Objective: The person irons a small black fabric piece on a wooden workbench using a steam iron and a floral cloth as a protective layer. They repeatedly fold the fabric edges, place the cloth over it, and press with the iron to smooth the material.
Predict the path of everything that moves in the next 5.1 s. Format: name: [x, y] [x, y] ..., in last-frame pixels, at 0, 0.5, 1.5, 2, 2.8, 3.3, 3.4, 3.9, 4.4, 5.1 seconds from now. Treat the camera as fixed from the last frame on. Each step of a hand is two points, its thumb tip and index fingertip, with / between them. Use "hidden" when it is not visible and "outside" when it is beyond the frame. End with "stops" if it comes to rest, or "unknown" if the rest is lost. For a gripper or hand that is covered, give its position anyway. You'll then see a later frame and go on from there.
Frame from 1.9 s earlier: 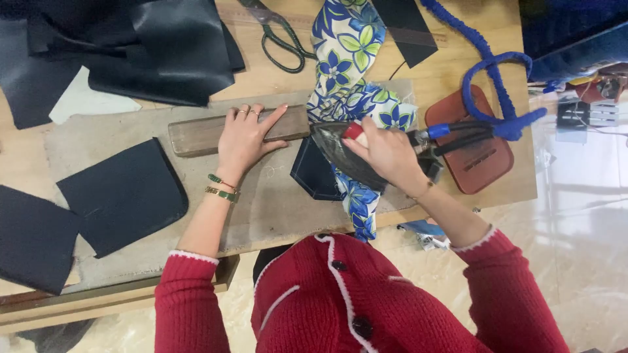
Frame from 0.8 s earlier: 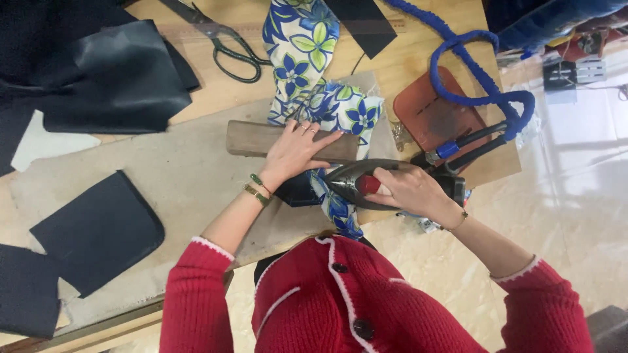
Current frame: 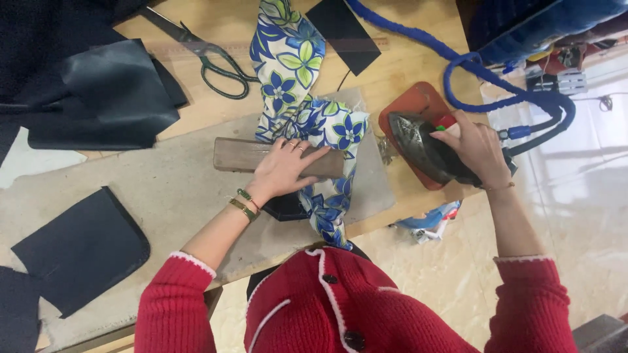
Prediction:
wooden block: [279, 158] [273, 155] [154, 156] stops
blue floral cloth: [306, 113] [306, 113] [307, 71] [311, 75] [311, 75] [311, 75] [311, 75] [311, 75] [311, 75] [291, 84]
black pentagonal fabric pocket piece: [286, 204] [286, 204] [286, 204] [284, 191] [282, 132] [284, 157] [284, 162] [288, 168] stops
left hand: [318, 179]/[329, 148] [313, 174]/[328, 141] [281, 170]/[281, 148] [279, 152]/[280, 143] [262, 131]/[261, 131] [272, 194]/[273, 193] [275, 201]/[276, 199] [274, 220]/[275, 206] [270, 221]/[270, 212] [308, 128]/[308, 82]
right hand: [435, 134]/[450, 118] [368, 181]/[378, 159] [360, 59]/[389, 29] [314, 163]/[315, 154] [325, 124]/[318, 119] [321, 184]/[314, 181] [325, 186]/[318, 182] [337, 187]/[328, 182] [352, 110]/[357, 98] [301, 115]/[302, 119]

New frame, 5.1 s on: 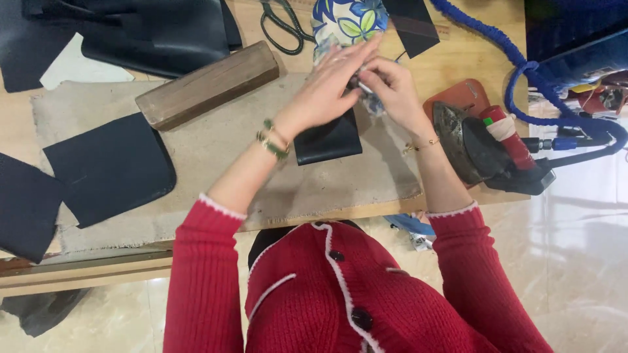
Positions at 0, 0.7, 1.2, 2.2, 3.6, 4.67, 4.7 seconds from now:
steam iron with red handle: [487, 146] [487, 146] [487, 146] [335, 157] [346, 152] [375, 172] [383, 172]
wooden block: [207, 85] [207, 85] [207, 85] [207, 85] [209, 84] [310, 149] [312, 150]
blue floral cloth: [351, 44] [351, 49] [330, 109] [320, 104] [327, 97] stops
left hand: [362, 89]/[379, 36] [285, 58]/[264, 48] [300, 216]/[288, 193] [266, 210]/[260, 213] [239, 99]/[213, 58] [328, 164]/[331, 126] [331, 167]/[336, 129]
right hand: [359, 73]/[358, 79] [446, 61]/[430, 57] [432, 147]/[442, 126] [316, 169]/[327, 149] [328, 164]/[342, 147] [358, 198]/[367, 176] [361, 199]/[370, 176]

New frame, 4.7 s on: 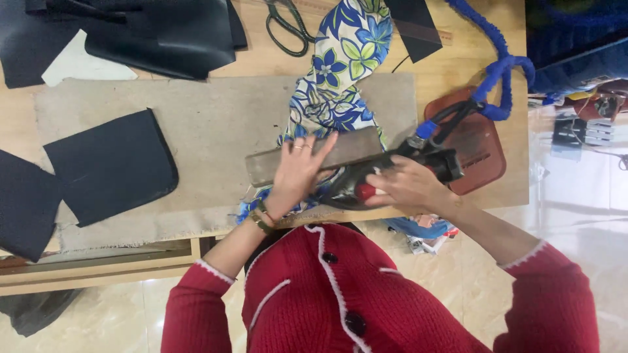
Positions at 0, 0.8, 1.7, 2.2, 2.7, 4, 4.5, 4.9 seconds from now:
steam iron with red handle: [385, 179] [480, 135] [477, 130] stops
wooden block: [314, 155] [316, 162] [198, 123] [191, 123] stops
blue floral cloth: [332, 100] [332, 100] [325, 113] [336, 107] [391, 8] outside stops
black pentagonal fabric pocket piece: [328, 132] [328, 132] [328, 132] [328, 132] [328, 132] [335, 145] stops
left hand: [332, 172]/[338, 135] [333, 177]/[342, 140] [229, 128]/[205, 89] [279, 137]/[278, 115] [307, 168]/[309, 149] [313, 121]/[312, 116] [320, 115]/[325, 103] [320, 116]/[326, 112]
right hand: [362, 205]/[371, 183] [481, 106]/[494, 105] [292, 133]/[289, 119] [383, 128]/[376, 126] [441, 4]/outside [351, 130]/[351, 123] [358, 125]/[356, 120] [365, 127]/[365, 118]

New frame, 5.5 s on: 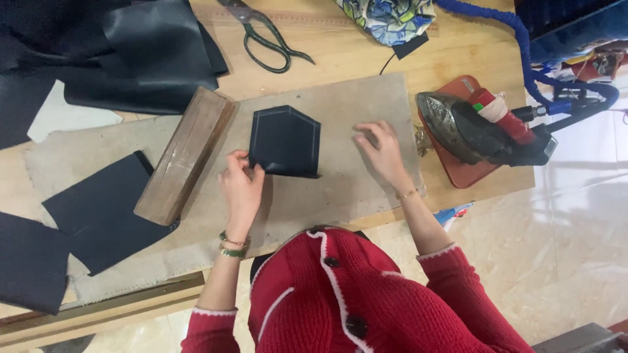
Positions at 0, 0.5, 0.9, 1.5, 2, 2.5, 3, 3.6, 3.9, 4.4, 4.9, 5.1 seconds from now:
steam iron with red handle: [479, 127] [479, 127] [479, 127] [479, 127] [479, 127] [479, 127] [479, 127] [480, 127] [467, 135] [418, 169] [414, 167] [420, 169]
black pentagonal fabric pocket piece: [285, 142] [286, 159] [324, 163] [318, 163] stops
left hand: [257, 166]/[246, 155] [257, 156]/[251, 136] [307, 145]/[311, 134] [336, 170]/[340, 150] [335, 164]/[337, 142] [339, 170]/[338, 141] [343, 176]/[344, 143] [345, 177]/[348, 145] [344, 178]/[348, 146] [344, 178]/[347, 146] [342, 170]/[341, 143] [342, 172]/[345, 145]
right hand: [356, 135]/[355, 124] [308, 142]/[311, 126] [349, 158]/[355, 143] [351, 152]/[349, 149] [351, 156]/[348, 152] [354, 164]/[352, 156] [354, 166]/[352, 155] [472, 109]/[489, 82] [464, 124]/[469, 100] [403, 166]/[415, 148] [399, 169]/[411, 151] [406, 168]/[418, 149]

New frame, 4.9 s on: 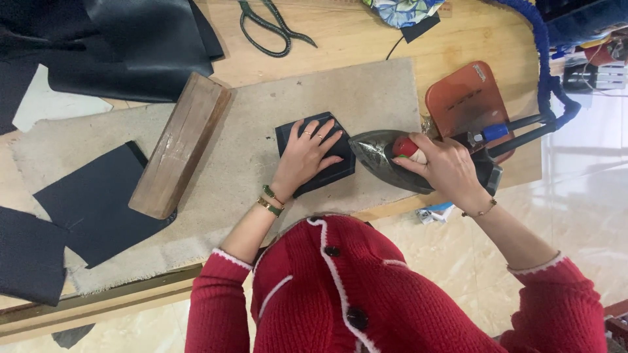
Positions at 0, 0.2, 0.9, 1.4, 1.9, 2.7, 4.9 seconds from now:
steam iron with red handle: [417, 160] [423, 162] [489, 124] stops
right hand: [401, 161]/[414, 143] [409, 161]/[422, 140] [489, 96]/[510, 87] [358, 141]/[361, 138] [354, 149]/[358, 147] [356, 157]/[350, 147] unknown

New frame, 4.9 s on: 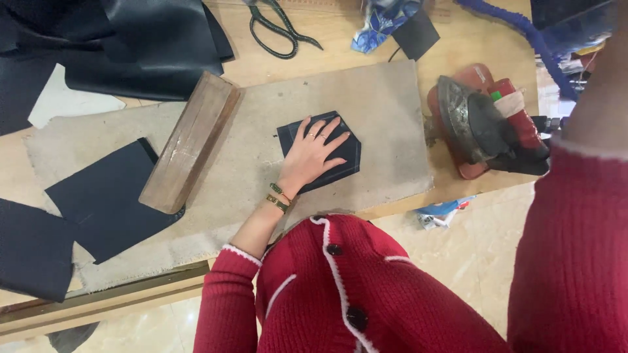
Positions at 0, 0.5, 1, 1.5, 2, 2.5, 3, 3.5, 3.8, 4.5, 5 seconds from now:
steam iron with red handle: [488, 124] [488, 124] [491, 123] [414, 163] [403, 162] [376, 139] [360, 115] [371, 141] [359, 126] [362, 132] [379, 148]
left hand: [346, 161]/[348, 134] [347, 162]/[340, 141] [347, 161]/[344, 135] [347, 161]/[338, 142] [344, 161]/[337, 143] [326, 138]/[326, 125] [257, 156]/[246, 143] [264, 158]/[255, 145] [263, 159]/[256, 147] [254, 155]/[246, 146] [224, 136]/[186, 105]

